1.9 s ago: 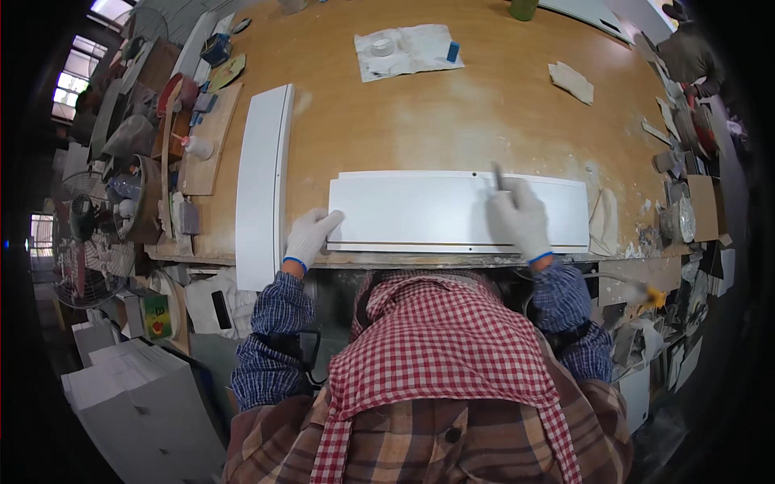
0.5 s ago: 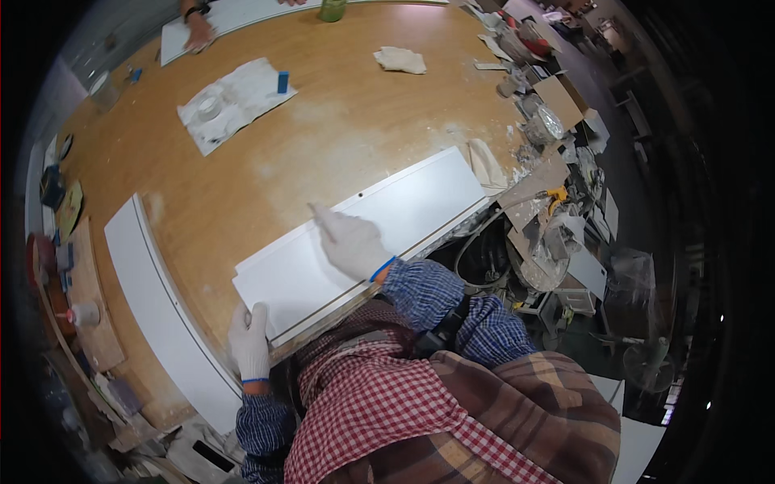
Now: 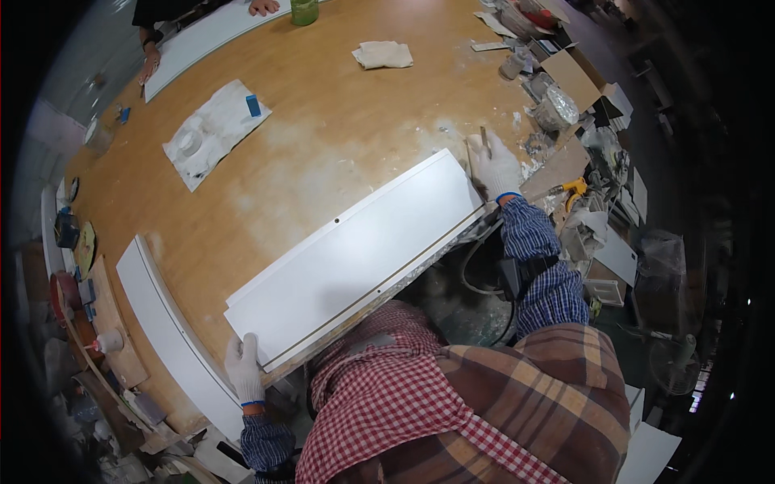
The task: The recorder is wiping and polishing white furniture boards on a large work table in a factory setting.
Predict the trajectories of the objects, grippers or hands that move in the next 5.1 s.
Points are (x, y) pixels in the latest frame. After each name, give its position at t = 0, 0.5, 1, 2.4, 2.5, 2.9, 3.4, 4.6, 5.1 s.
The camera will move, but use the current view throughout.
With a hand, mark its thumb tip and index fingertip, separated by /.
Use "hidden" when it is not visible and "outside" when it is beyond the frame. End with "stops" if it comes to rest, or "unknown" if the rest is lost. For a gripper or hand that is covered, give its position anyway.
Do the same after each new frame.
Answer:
white grooved furniture board: (361, 258) (356, 254) (348, 253) (348, 249) (346, 245) (341, 251) (344, 250) (360, 250) (341, 260)
folded beige wiping cloth: (476, 173) (476, 173) (476, 173) (476, 173) (476, 173) (476, 173) (471, 141) (403, 191) (508, 211)
slim metal utility knife: (484, 140) (382, 204) (356, 272) (403, 231) (482, 205) (520, 163) (521, 171) (521, 171) hidden
left hand: (247, 335)/(251, 334) (247, 330)/(252, 329) (233, 335)/(244, 335) (244, 331)/(253, 333) (242, 333)/(250, 335) (236, 340)/(244, 345) (239, 343)/(241, 336) (257, 325)/(259, 322) (256, 335)/(263, 319)
right hand: (480, 148)/(483, 134) (381, 212)/(377, 195) (362, 286)/(359, 255) (404, 238)/(405, 220) (481, 204)/(483, 194) (513, 165)/(522, 159) (472, 150)/(477, 126) (404, 197)/(399, 177) (499, 182)/(481, 179)

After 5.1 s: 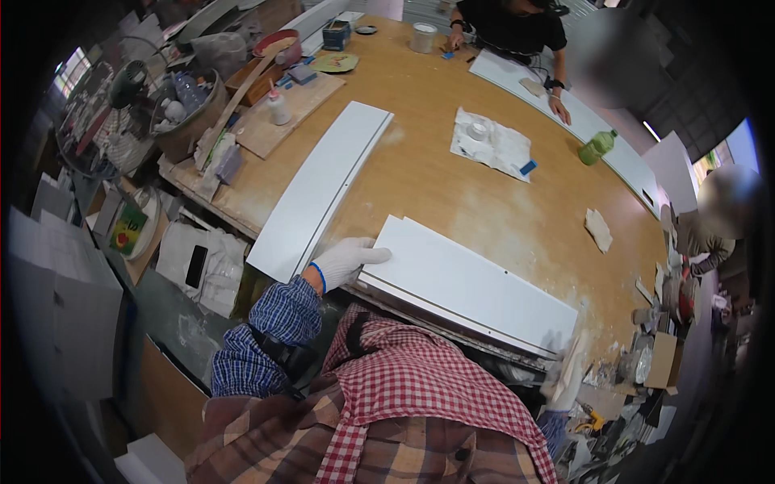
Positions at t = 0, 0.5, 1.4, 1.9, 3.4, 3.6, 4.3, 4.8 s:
white grooved furniture board: (470, 290) (451, 270) (322, 186) (322, 187) (318, 173) stops
folded beige wiping cloth: (562, 378) (504, 310) (326, 251) (424, 267) hidden hidden hidden hidden
left hand: (388, 252)/(391, 253) (346, 298)/(360, 286) (284, 274)/(292, 264) (268, 273)/(276, 298) (303, 392)/(275, 380) (243, 359)/(213, 359) (183, 296)/(177, 294) (259, 249)/(260, 239)
right hand: (575, 357)/(567, 347) (514, 292)/(498, 287) (319, 232)/(315, 236) (425, 249)/(410, 250) (557, 375)/(555, 377) (554, 366)/(551, 367) (508, 377)/(505, 375) (437, 387)/(438, 384)

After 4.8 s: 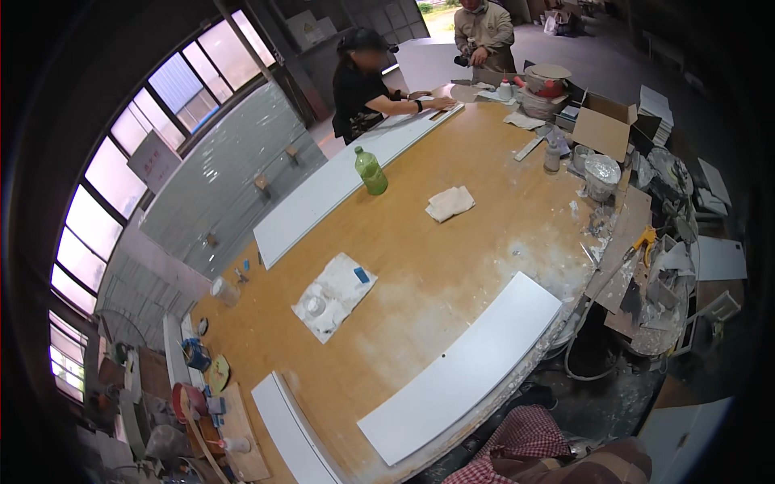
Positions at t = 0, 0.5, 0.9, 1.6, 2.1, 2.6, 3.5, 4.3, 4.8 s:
folded beige wiping cloth: hidden hidden hidden (595, 370) (591, 334) (475, 331) (544, 262) (551, 263) (426, 371)
left hand: outside outside/(358, 481) outside (369, 469)/(380, 475) (388, 423)/(368, 417) (431, 392)/(411, 379) (427, 397)/(410, 383) (418, 400)/(401, 388) (382, 435)/(367, 432)
right hand: (547, 406)/(546, 402) (539, 390)/(538, 386) (562, 392)/(562, 387) (594, 360)/(590, 352) (589, 320)/(588, 299) (479, 335)/(473, 330) (534, 266)/(531, 257) (541, 265)/(539, 256) (423, 372)/(422, 369)

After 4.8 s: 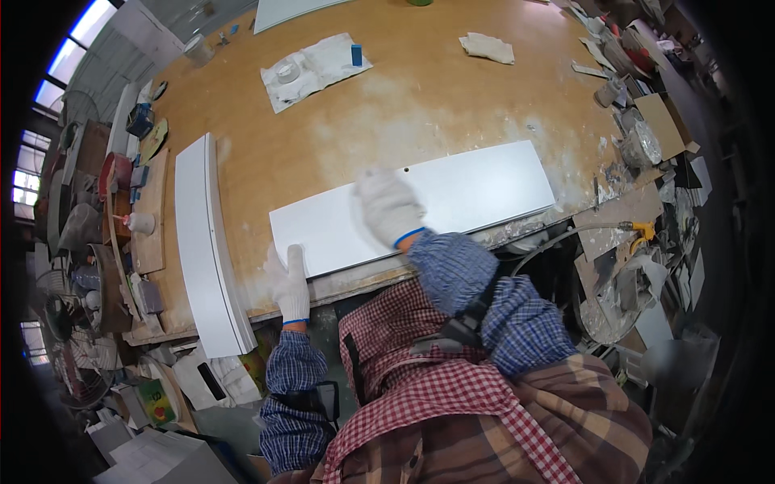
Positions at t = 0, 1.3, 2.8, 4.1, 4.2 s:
white furniture board with hole: (418, 206) (418, 206) (405, 222) (422, 199) (423, 198)
folded beige wiping cloth: (375, 191) (376, 182) (409, 199) (533, 238) (534, 237)
left hand: (294, 248)/(279, 240) (299, 257)/(285, 241) (295, 262)/(281, 244) (330, 275)/(294, 240) (332, 276)/(294, 241)
right hand: (372, 191)/(373, 187) (383, 191)/(382, 184) (410, 208)/(402, 198) (534, 204)/(523, 213) (530, 202)/(521, 210)

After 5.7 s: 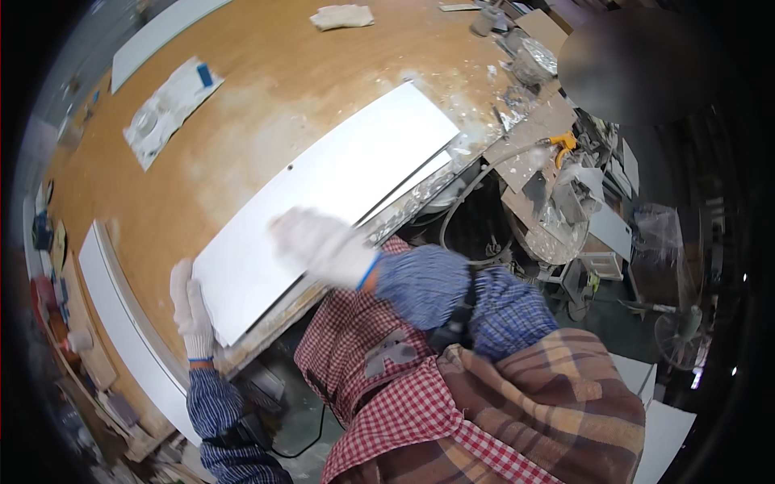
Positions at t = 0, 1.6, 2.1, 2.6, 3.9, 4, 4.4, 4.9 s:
folded beige wiping cloth: (288, 227) (409, 144) (417, 107) (401, 102) (468, 116) stops
slim metal utility knife: (499, 120) (499, 120) (499, 120) (499, 120) (489, 121) (481, 121) (504, 112) (290, 183)
left hand: (189, 284)/(184, 265) (258, 219)/(246, 195) (269, 213)/(259, 188) (230, 283)/(200, 272) (216, 325)/(190, 317) (217, 327)/(190, 319) (230, 288)/(193, 276) (262, 226)/(235, 218)
right hand: (295, 228)/(303, 231) (393, 164)/(392, 162) (392, 116)/(394, 114) (385, 119)/(386, 113) (488, 118)/(498, 121) (488, 121)/(498, 125) (497, 111)/(502, 109) (306, 188)/(301, 176)

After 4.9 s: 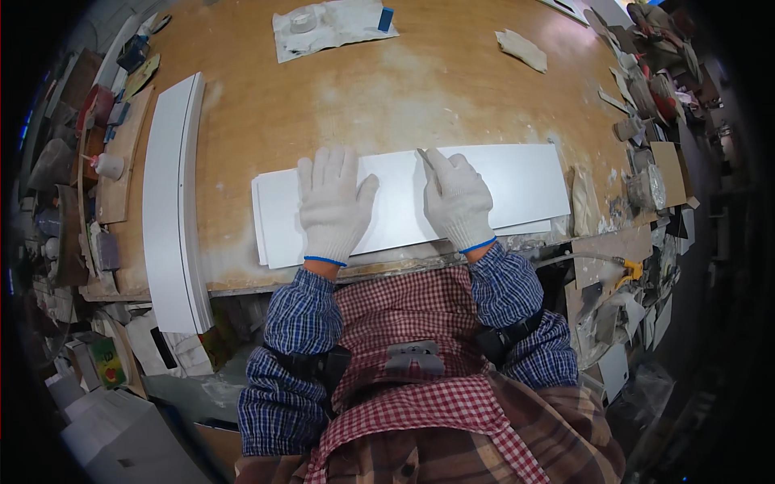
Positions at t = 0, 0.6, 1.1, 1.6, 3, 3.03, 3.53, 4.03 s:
slim metal utility knife: (427, 163) (415, 164) (403, 172) (427, 147) (324, 257) (342, 241) (601, 231) (603, 239)
left hand: (371, 182)/(351, 158) (371, 185)/(350, 157) (370, 183)/(351, 157) (351, 184)/(336, 160) (288, 260)/(252, 241) (287, 262)/(251, 244) (264, 260)/(235, 238) (261, 253)/(224, 226)
right hand: (429, 175)/(430, 162) (421, 180)/(423, 169) (419, 180)/(418, 168) (430, 161)/(434, 152) (348, 262)/(339, 248) (362, 251)/(354, 235) (602, 238)/(604, 235) (612, 197)/(626, 178)

